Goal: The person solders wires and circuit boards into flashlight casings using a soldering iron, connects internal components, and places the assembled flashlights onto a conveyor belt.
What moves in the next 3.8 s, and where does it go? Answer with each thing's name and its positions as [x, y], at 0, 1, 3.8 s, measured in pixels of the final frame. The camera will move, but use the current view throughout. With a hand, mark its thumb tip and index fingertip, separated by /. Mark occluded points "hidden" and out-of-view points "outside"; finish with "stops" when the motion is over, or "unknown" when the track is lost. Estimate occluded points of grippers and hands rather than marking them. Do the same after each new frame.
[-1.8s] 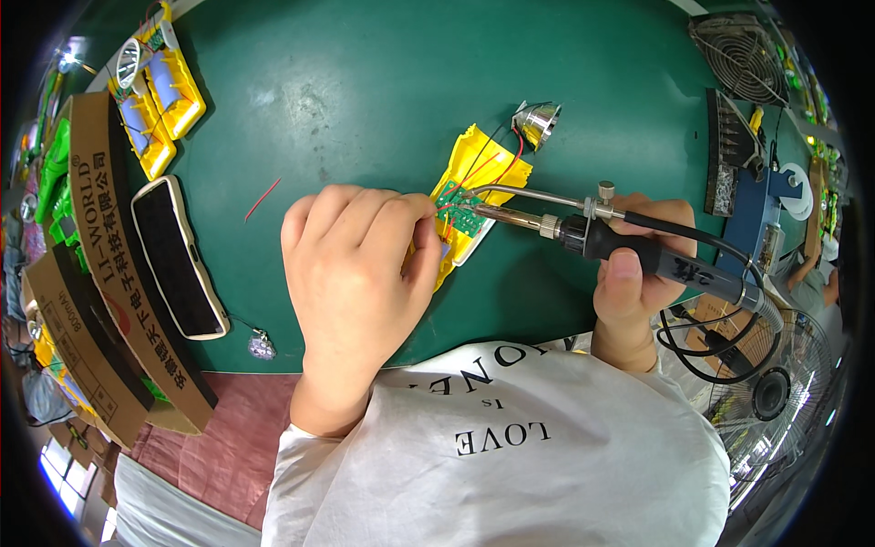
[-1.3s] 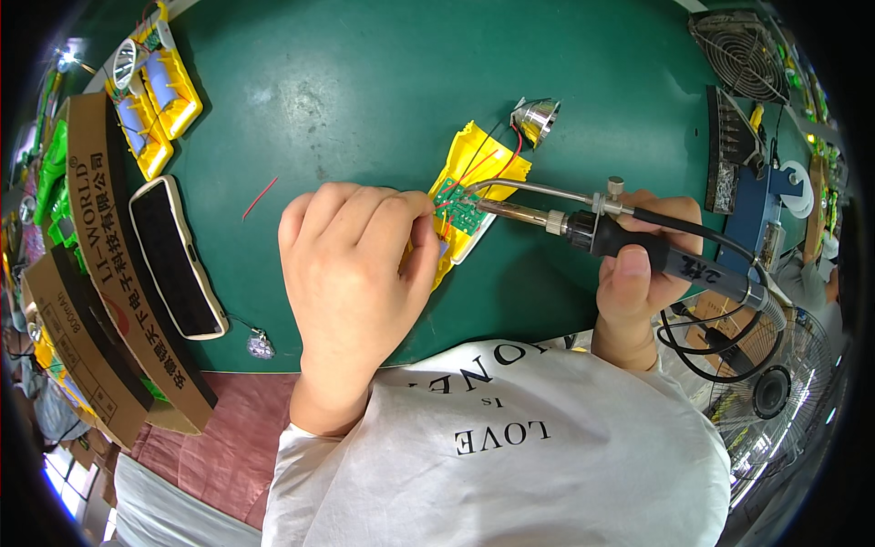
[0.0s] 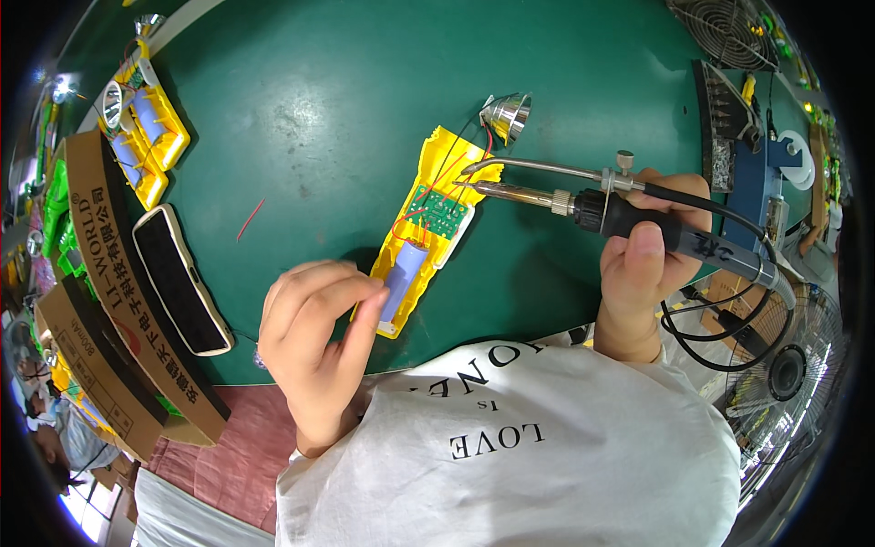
soldering iron with solder feed tube: [615, 216] [608, 233] [592, 231]
left hand: [385, 296]/[368, 283] [417, 258]/[417, 253] [420, 256]/[417, 252]
right hand: [637, 233]/[647, 189] [615, 248]/[632, 209] [597, 246]/[619, 208]

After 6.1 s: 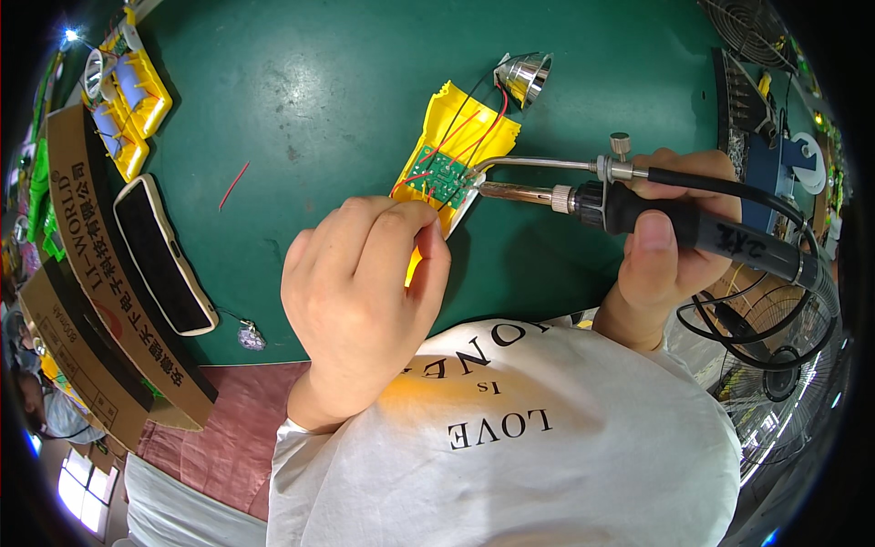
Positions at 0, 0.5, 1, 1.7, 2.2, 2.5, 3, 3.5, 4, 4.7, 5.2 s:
soldering iron with solder feed tube: [618, 208] [617, 203] [652, 203] [668, 199] [658, 200] [657, 211] [662, 204] [657, 194] [662, 167] [679, 138] [692, 160]
green flashlight casing with black panel: hidden hidden hidden hidden hidden [25, 179] hidden hidden hidden [99, 136] [323, 133]
right hand: [623, 225]/[649, 188] [626, 219]/[648, 180] [677, 218]/[679, 174] [705, 231]/[687, 187] [686, 219]/[679, 191] [679, 227]/[676, 194] [687, 221]/[684, 191] [676, 208]/[675, 178] [658, 158]/[676, 151] [690, 139]/[697, 130] [719, 168]/[721, 156]

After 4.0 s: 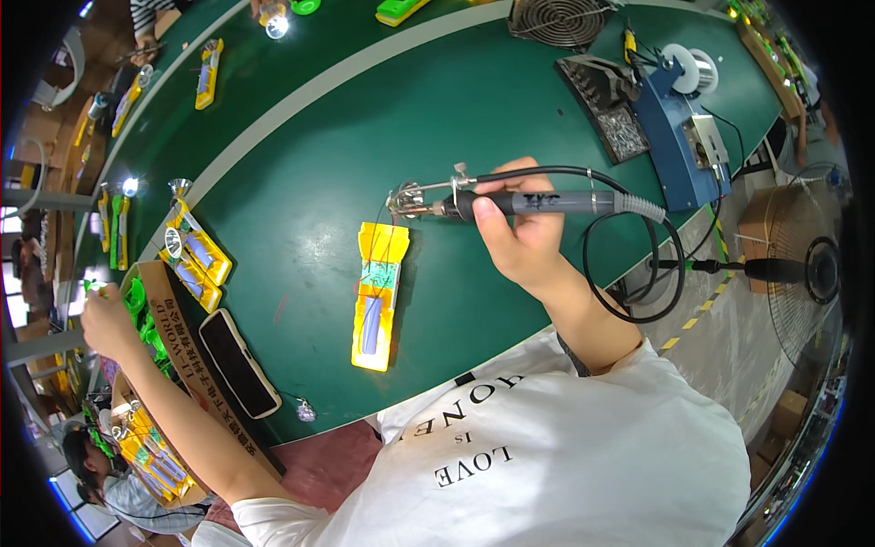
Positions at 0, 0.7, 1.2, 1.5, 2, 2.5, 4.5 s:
soldering iron with solder feed tube: [479, 205] [497, 175] [511, 182] [532, 177] [562, 173] [566, 167] [440, 249]
yellow flashlight casing with circuit board, battery and reflector: [377, 287] [377, 287] [377, 287] [413, 300] [435, 288] [389, 348] [389, 348]
green flashlight casing with black panel: [93, 289] [190, 280] [315, 271] [358, 281] [361, 287] [380, 283] [380, 283]
left hand: [105, 285]/[99, 294] [312, 244]/[296, 236] [333, 302]/[305, 268] [387, 327]/[363, 293] [435, 304]/[427, 279] [459, 283]/[450, 271] [367, 332]/[360, 331]
right hand: [472, 202]/[484, 189] [501, 171]/[508, 160] [528, 172]/[529, 162] [550, 169]/[544, 158] [580, 169]/[572, 153] [589, 161]/[576, 147] [449, 238]/[444, 224]

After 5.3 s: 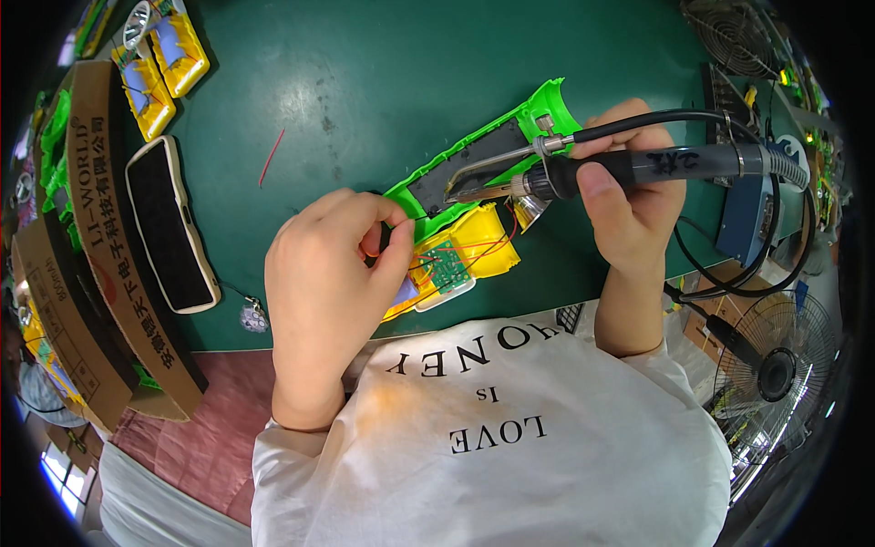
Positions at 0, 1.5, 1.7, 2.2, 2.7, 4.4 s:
soldering iron with solder feed tube: [563, 175] [545, 184] [541, 182] [542, 184] [544, 183] [556, 180]
left hand: [392, 228]/[386, 231] [402, 219]/[395, 218] [400, 219]/[393, 208] [399, 218]/[392, 207] unknown
right hand: [572, 168]/[586, 153] [547, 179]/[561, 161] [545, 177]/[559, 160] [541, 179]/[560, 160] [547, 179]/[561, 159] [568, 177]/[568, 154]

